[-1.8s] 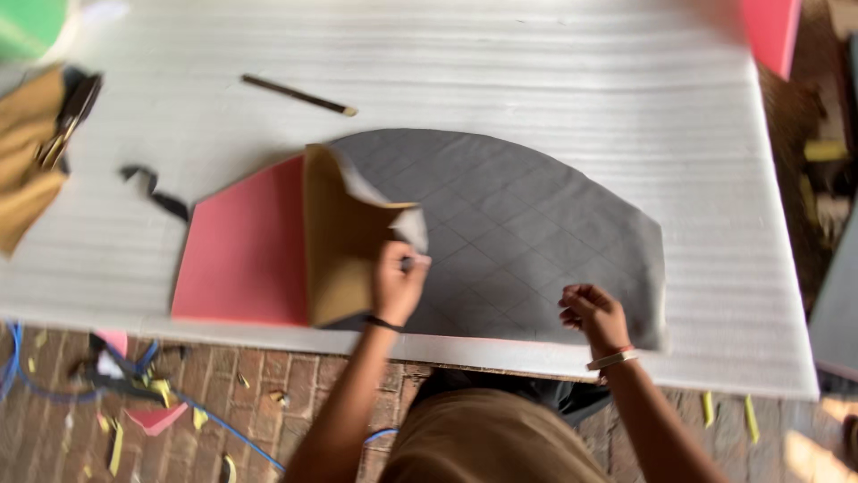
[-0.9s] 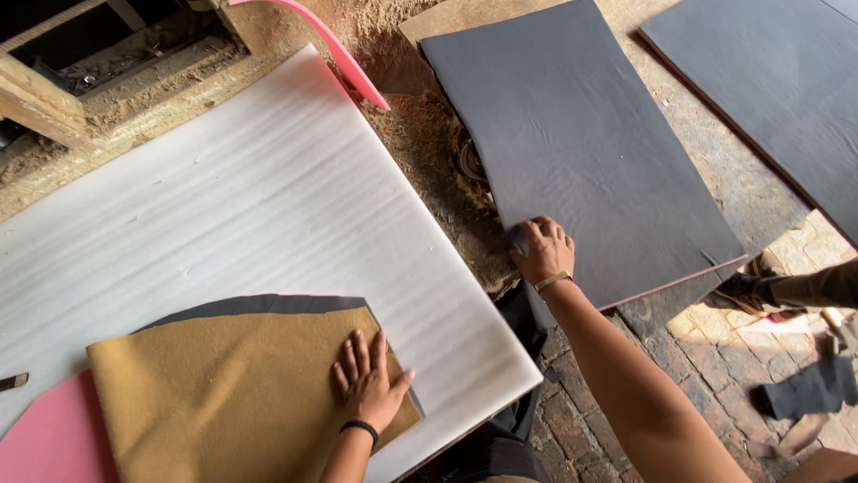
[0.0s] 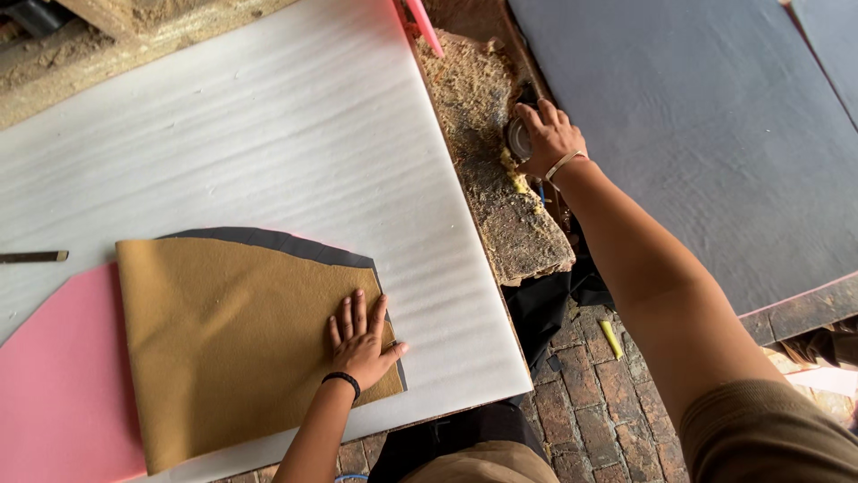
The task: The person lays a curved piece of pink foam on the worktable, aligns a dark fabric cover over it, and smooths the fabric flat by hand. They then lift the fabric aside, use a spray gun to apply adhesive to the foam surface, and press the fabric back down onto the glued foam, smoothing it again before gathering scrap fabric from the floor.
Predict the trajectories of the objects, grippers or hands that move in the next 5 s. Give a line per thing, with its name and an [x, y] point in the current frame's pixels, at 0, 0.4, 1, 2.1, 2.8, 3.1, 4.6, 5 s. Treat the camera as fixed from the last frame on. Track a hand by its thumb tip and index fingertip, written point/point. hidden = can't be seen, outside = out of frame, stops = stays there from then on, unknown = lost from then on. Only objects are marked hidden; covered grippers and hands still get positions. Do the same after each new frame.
dark grey fabric cover with tan backing: [248, 342] [251, 339] [253, 338] [150, 354] stops
metal spray gun with blue hose: [520, 138] [524, 138] [566, 229] outside outside [26, 279] outside outside
left hand: [406, 345]/[381, 294] [408, 345]/[383, 292] [416, 343]/[392, 290] [166, 452]/[197, 434] [255, 462]/[269, 442] [232, 439]/[250, 456] outside/[204, 462] [197, 475]/[218, 453]
right hand: [517, 177]/[521, 100] [527, 173]/[537, 108] [582, 258]/[580, 131] outside [35, 343]/[48, 324] [100, 306]/[110, 295] [7, 437]/[4, 417] [106, 394]/[104, 363]

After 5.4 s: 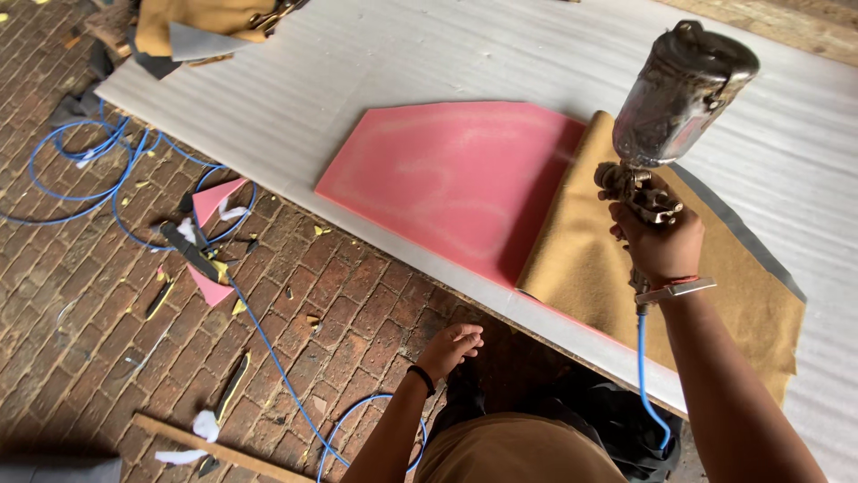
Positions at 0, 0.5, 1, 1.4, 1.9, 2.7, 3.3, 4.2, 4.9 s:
dark grey fabric cover with tan backing: [697, 262] [697, 262] [697, 262] [697, 262] [765, 318] [774, 283] [770, 265] [577, 195] [481, 182]
metal spray gun with blue hose: [668, 127] [658, 142] [735, 229] outside outside outside hidden hidden hidden
left hand: [478, 332]/[482, 328] [492, 330]/[497, 326] [521, 337]/[525, 332] [646, 381]/[646, 377] [711, 452]/[730, 401] [713, 394]/[702, 390] [722, 263]/[706, 257] [407, 127]/[386, 104] [331, 175]/[326, 177]
right hand: [612, 210]/[623, 182] [599, 227]/[605, 197] [684, 305]/[693, 274] outside outside [812, 342]/[800, 338] [758, 214]/[767, 187] unknown

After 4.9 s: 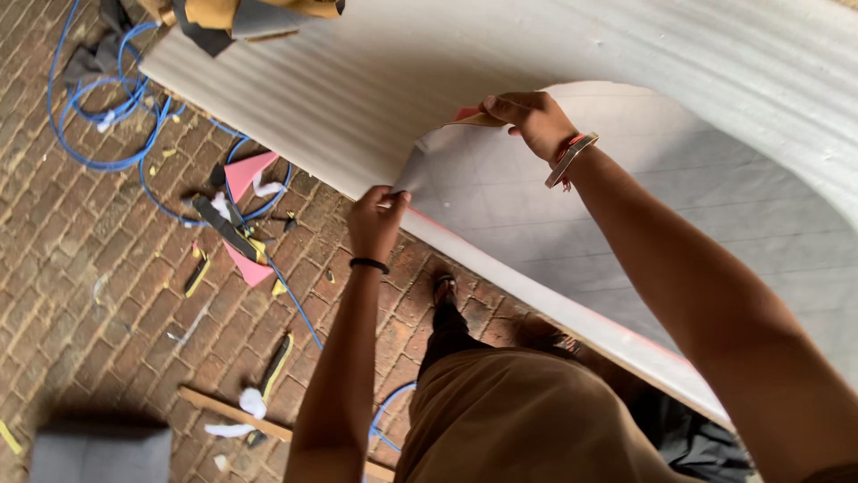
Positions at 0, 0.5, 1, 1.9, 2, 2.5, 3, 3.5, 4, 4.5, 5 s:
dark grey fabric cover with tan backing: [603, 221] [580, 193] [617, 217] [633, 257] [646, 258] [664, 263] [657, 279] [677, 269] [646, 240] [650, 266] [651, 277]
left hand: [409, 189]/[402, 189] [404, 203]/[400, 201] [540, 225]/[557, 193] [546, 211]/[559, 172] [563, 192]/[575, 155] [561, 181]/[572, 143] [558, 174]/[569, 136] [614, 321]/[629, 277] [496, 203]/[481, 163] [614, 178]/[626, 144] [603, 184]/[615, 148]
right hand: [487, 97]/[479, 107] [444, 111]/[447, 121] [443, 156]/[462, 127] [590, 173]/[631, 144] [567, 201]/[601, 165] [603, 198]/[638, 168] [641, 281]/[686, 268] [703, 308]/[755, 308] [654, 277]/[696, 262] [653, 160]/[696, 142] [684, 348]/[743, 351]

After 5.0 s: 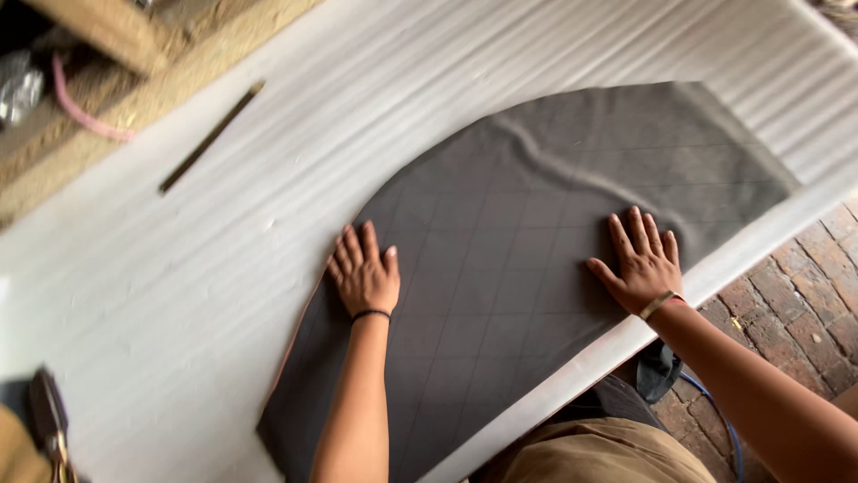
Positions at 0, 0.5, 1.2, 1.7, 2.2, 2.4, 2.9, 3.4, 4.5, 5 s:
dark grey fabric cover with tan backing: [503, 262] [467, 258] [400, 285] [367, 317] [347, 310] stops
metal spray gun with blue hose: hidden outside outside outside outside outside outside outside [769, 107] [555, 105]
left hand: [393, 246]/[364, 219] [615, 242]/[590, 198] [401, 321]/[386, 322] [315, 410]/[256, 452] [643, 205]/[624, 163] [712, 154]/[662, 108] [720, 169]/[645, 118] [698, 160]/[644, 113] [774, 238]/[740, 216] [673, 229]/[645, 216]
right hand: [582, 259]/[605, 209] [723, 160]/[743, 150] [568, 216]/[553, 207] [575, 265]/[563, 244] [810, 96]/[814, 80] [849, 15]/outside outside outside outside [605, 212]/[580, 158]

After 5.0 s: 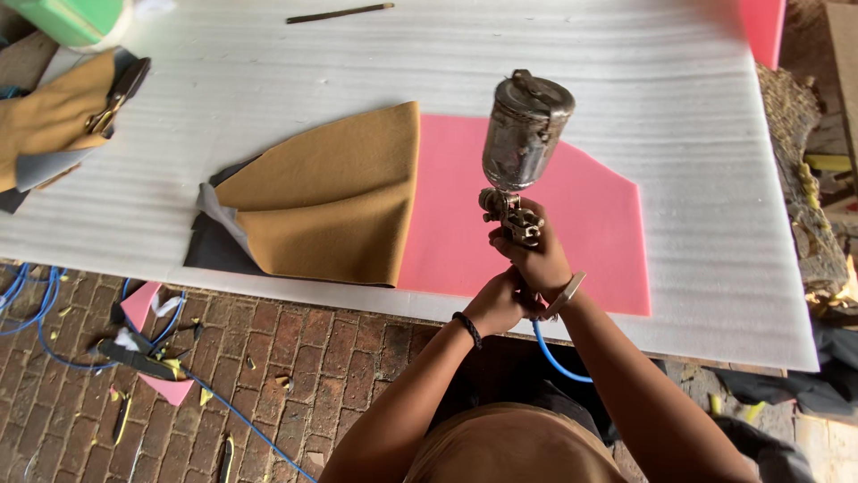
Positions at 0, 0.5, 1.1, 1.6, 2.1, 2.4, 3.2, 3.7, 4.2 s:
metal spray gun with blue hose: [523, 154] [526, 96] [659, 116] [781, 204] [647, 267] [542, 226] [607, 199] [639, 246] [753, 229]
left hand: [543, 307]/[537, 287] [476, 303]/[470, 286] [503, 309]/[499, 293] [528, 316]/[524, 302] [447, 289]/[450, 282] [377, 267]/[380, 265] [371, 264]/[375, 261] [402, 273]/[406, 269] [443, 269]/[448, 265]
right hand: [498, 246]/[513, 201] [505, 166]/[509, 153] [606, 184]/[613, 170] [700, 263]/[707, 248] [614, 339]/[617, 312] [528, 299]/[529, 271] [564, 278]/[575, 243] [610, 319]/[616, 291] [678, 309]/[701, 280]

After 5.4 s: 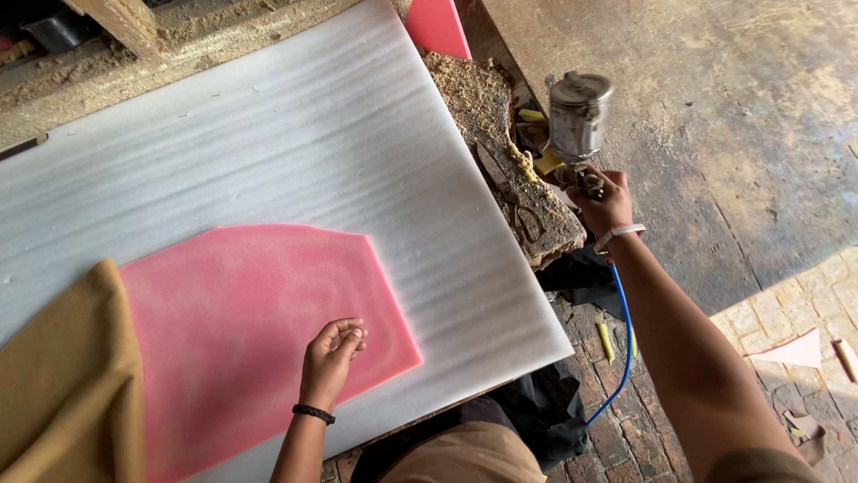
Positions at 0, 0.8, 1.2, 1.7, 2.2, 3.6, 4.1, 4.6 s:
dark grey fabric cover with tan backing: [74, 389] [74, 389] [74, 389] [145, 359] outside [150, 398] [171, 376] [229, 347]
metal spray gun with blue hose: [578, 131] [545, 164] hidden hidden hidden hidden hidden hidden
left hand: [356, 331]/[362, 324] [298, 356]/[300, 349] [123, 457]/[116, 453] outside outside [243, 300]/[233, 267] [308, 300]/[295, 261] [370, 358]/[361, 309]
right hand: [565, 190]/[580, 161] [444, 243]/[445, 235] [318, 296]/[313, 290] [123, 441]/[118, 426] outside [301, 453]/[244, 440] [305, 411]/[274, 386] [432, 336]/[416, 310]

